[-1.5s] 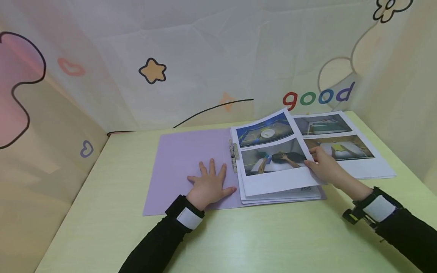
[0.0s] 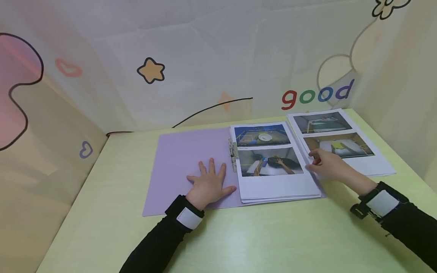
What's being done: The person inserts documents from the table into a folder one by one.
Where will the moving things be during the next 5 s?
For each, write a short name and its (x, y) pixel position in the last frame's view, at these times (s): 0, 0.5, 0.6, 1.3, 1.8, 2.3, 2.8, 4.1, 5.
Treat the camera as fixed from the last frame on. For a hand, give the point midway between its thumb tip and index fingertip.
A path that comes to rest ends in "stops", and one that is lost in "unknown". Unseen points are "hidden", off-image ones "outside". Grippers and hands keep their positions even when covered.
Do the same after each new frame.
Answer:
right hand: (305, 160) (331, 146) (337, 144) (363, 146) (363, 148) unknown

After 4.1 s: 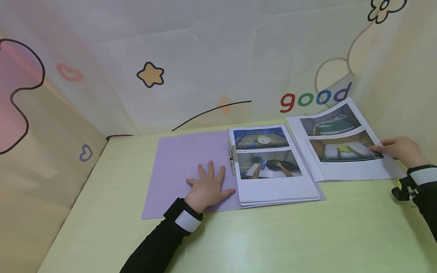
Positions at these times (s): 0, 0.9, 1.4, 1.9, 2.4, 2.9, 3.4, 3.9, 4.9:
sheet with green and brown photos: (341, 140) (341, 138) (339, 137) (338, 133) (333, 134) (326, 135) (320, 136) (311, 138) (293, 144)
right hand: (371, 146) (369, 140) (368, 139) (368, 141) (364, 143) (356, 144) (349, 145) (341, 145) (320, 149)

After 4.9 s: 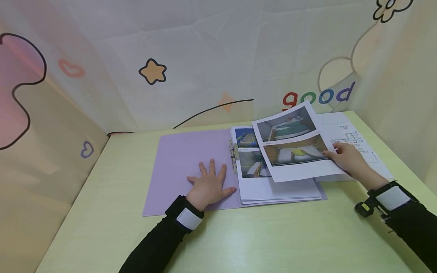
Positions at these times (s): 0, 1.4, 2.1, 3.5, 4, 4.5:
sheet with green and brown photos: (294, 143) (276, 150) (271, 155) stops
right hand: (322, 149) (300, 155) (293, 158) (336, 152) (364, 153) unknown

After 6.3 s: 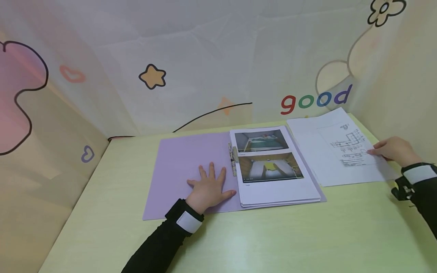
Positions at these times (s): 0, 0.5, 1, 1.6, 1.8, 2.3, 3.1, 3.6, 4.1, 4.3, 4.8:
sheet with technical drawing: hidden (338, 145) (336, 143) (336, 142) (337, 139) (335, 137) (319, 139) (309, 142) (298, 145) (294, 146) (288, 148)

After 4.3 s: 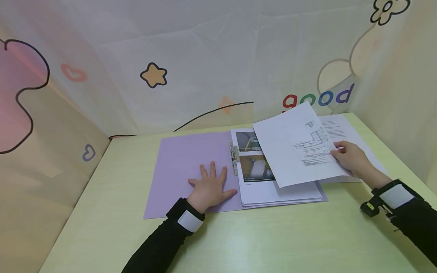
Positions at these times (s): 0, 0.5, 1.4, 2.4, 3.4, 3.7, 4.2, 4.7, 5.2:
sheet with technical drawing: (296, 146) (289, 148) (279, 153) (272, 160) stops
text sheet with pink highlighting: (341, 138) (341, 138) (341, 138) (341, 138) (341, 138) (341, 138) (341, 138) (341, 138) (336, 147)
right hand: (327, 148) (320, 149) (309, 152) (298, 157) (314, 153) (335, 149) (357, 151) (362, 154) (361, 154)

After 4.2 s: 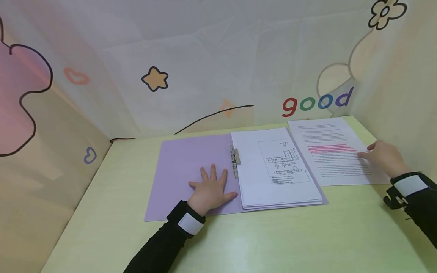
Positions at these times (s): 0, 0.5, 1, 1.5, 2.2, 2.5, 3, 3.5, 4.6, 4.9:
text sheet with pink highlighting: (335, 149) (335, 149) (335, 148) (335, 148) (337, 146) (339, 146) (345, 142) (347, 140) (321, 141) (316, 142)
right hand: (357, 153) (362, 156) (361, 156) (359, 156) (365, 154) (369, 153) (377, 151) (378, 151) (351, 149) (344, 149)

